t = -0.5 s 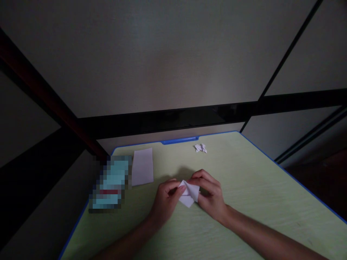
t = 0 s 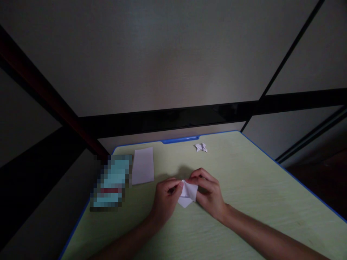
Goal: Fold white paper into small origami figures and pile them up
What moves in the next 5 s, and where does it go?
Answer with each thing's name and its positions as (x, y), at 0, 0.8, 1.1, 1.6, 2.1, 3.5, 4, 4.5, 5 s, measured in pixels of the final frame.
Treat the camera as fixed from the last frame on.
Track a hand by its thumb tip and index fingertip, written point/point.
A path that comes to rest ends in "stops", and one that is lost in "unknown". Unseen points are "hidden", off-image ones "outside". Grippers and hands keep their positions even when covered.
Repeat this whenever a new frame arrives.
folded white origami paper: (188, 193) (185, 192) (184, 187) (185, 182) (181, 177) (183, 188) stops
left hand: (184, 183)/(184, 195) (183, 181)/(188, 184) (181, 178)/(187, 180) (185, 180)/(189, 175) (180, 175)/(184, 170) (179, 183)/(182, 174) (180, 181)/(184, 176) (182, 180)/(184, 179) (179, 177)/(179, 189)
right hand: (190, 187)/(184, 185) (187, 189)/(183, 187) (183, 192)/(179, 183) (182, 188)/(177, 176) (184, 180)/(184, 168) (183, 181)/(186, 179) (184, 182)/(187, 182) (184, 180)/(189, 180) (184, 179)/(190, 180)

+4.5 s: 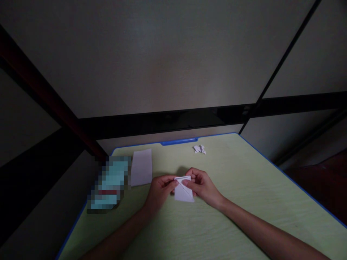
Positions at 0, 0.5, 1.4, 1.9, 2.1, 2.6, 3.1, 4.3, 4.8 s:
folded white origami paper: (184, 188) (183, 188) (183, 190) (180, 187) (179, 187) (177, 180) (182, 179) stops
left hand: (181, 182)/(182, 180) (177, 179)/(177, 191) (179, 181)/(178, 189) (176, 180)/(177, 185) (175, 179)/(177, 184) (173, 175)/(174, 180) (178, 179)/(181, 180) (179, 179)/(180, 185) (181, 180)/(179, 188)
right hand: (182, 181)/(187, 182) (182, 181)/(188, 182) (184, 182)/(191, 188) (181, 182)/(188, 192) (181, 183)/(187, 193) (179, 188)/(190, 190) (184, 179)/(187, 186) (183, 180)/(184, 181) (185, 177)/(187, 186)

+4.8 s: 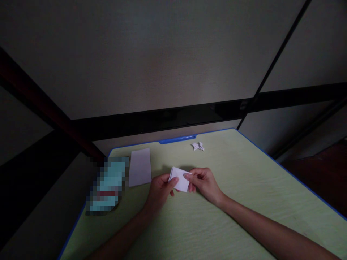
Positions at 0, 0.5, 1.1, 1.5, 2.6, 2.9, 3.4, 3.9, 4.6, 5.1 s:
folded white origami paper: (180, 179) (180, 182) (184, 192) (186, 195) (181, 182) (180, 184) (179, 184) (180, 184) (174, 183) (176, 184)
left hand: (179, 179)/(178, 187) (180, 181)/(179, 189) (185, 188)/(181, 197) (188, 190)/(182, 199) (179, 181)/(178, 192) (175, 178)/(176, 185) (181, 179)/(180, 186) (182, 180)/(182, 182) (177, 176)/(177, 182) (181, 179)/(181, 189)
right hand: (184, 175)/(186, 184) (185, 177)/(187, 187) (182, 181)/(186, 189) (183, 180)/(185, 189) (184, 177)/(186, 173) (186, 179)/(189, 172) (182, 179)/(186, 167) (182, 174)/(185, 180) (179, 182)/(184, 187) (182, 182)/(188, 193)

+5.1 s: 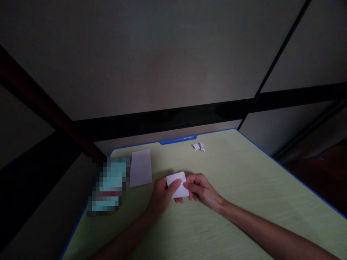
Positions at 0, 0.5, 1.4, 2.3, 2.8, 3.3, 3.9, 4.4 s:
folded white origami paper: (177, 185) (182, 191) (176, 185) (181, 186) stops
left hand: (182, 180)/(182, 189) (187, 186)/(185, 193) (180, 180)/(180, 188) (176, 183)/(182, 184) (177, 184)/(182, 185) (178, 186)/(181, 187) (178, 185)/(181, 185) (177, 182)/(180, 184)
right hand: (183, 182)/(189, 194) (185, 178)/(193, 192) (181, 183)/(183, 200) (183, 189)/(190, 200) stops

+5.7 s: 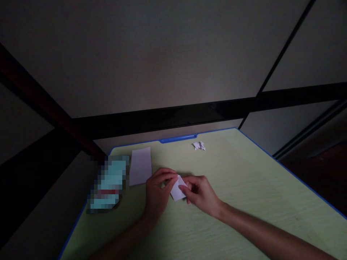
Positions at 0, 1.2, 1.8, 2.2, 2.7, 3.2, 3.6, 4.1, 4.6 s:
folded white origami paper: (178, 188) (179, 188) (180, 181) (185, 192) (179, 181) (175, 179) (175, 180) (175, 179) (177, 181)
left hand: (176, 177)/(179, 177) (177, 178)/(177, 179) (174, 171)/(175, 177) (180, 178)/(176, 188) (181, 178)/(183, 185) (176, 176)/(180, 180) (176, 176)/(180, 181) (175, 175)/(180, 182) (179, 180)/(180, 184)
right hand: (179, 187)/(178, 191) (180, 185)/(177, 187) (182, 179)/(182, 180) (184, 177)/(190, 187) (188, 171)/(186, 174) (186, 186)/(182, 181) (187, 188)/(181, 181) (186, 189)/(181, 182) (184, 179)/(183, 179)

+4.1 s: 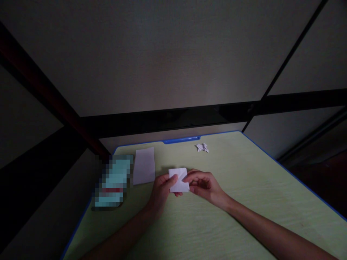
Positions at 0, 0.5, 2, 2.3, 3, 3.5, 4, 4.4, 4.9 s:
folded white origami paper: (179, 180) (181, 182) (185, 188) (185, 189) (184, 187) (185, 187) (186, 182) stops
left hand: (179, 176)/(184, 182) (182, 180)/(184, 185) (188, 185)/(187, 190) (189, 184)/(187, 190) (189, 184)/(187, 188) (190, 185)/(188, 188) (190, 183)/(190, 186) (188, 182)/(189, 184) (186, 183)/(189, 185)
right hand: (190, 190)/(185, 183) (188, 180)/(187, 180) (187, 178)/(191, 183) (187, 178)/(192, 184) (187, 176)/(191, 184) (187, 178)/(191, 189) (190, 171)/(194, 183) (189, 175)/(195, 185) (188, 177)/(195, 186)

